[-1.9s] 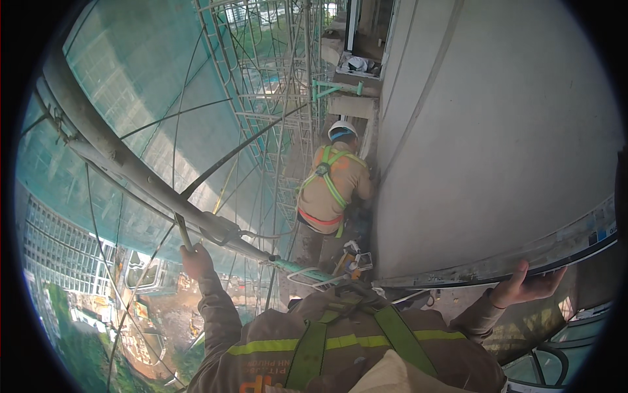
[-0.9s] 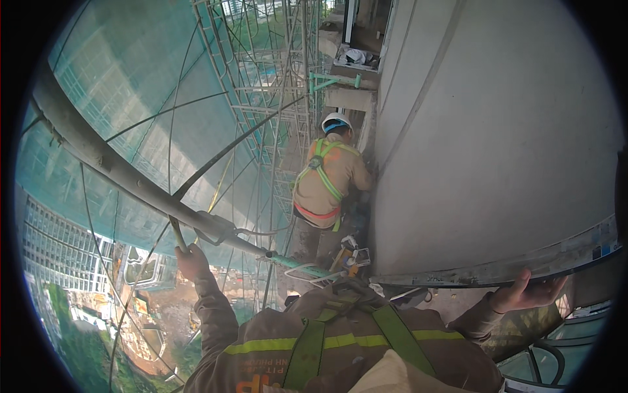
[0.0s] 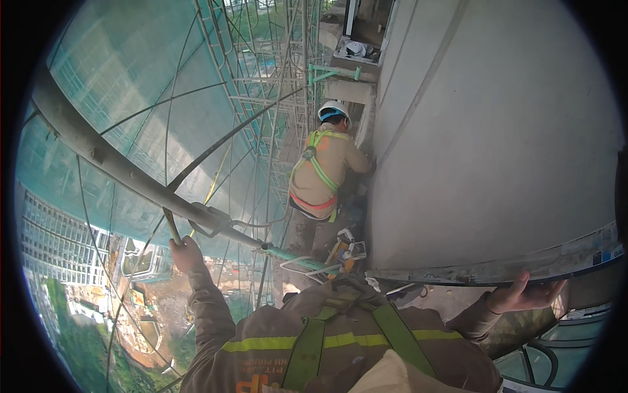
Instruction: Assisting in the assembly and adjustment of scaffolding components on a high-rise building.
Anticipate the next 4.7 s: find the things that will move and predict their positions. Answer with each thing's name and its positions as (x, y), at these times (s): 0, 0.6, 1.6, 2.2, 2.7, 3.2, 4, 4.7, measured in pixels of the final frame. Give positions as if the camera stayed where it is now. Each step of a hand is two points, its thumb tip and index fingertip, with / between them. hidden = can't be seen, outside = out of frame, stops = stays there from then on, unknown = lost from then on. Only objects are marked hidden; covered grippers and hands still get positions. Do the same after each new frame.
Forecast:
right hand: (530, 269)/(564, 276) (528, 266)/(562, 274) (517, 273)/(560, 279) (514, 269)/(559, 274) (515, 267)/(559, 274) (516, 270)/(559, 276) stops

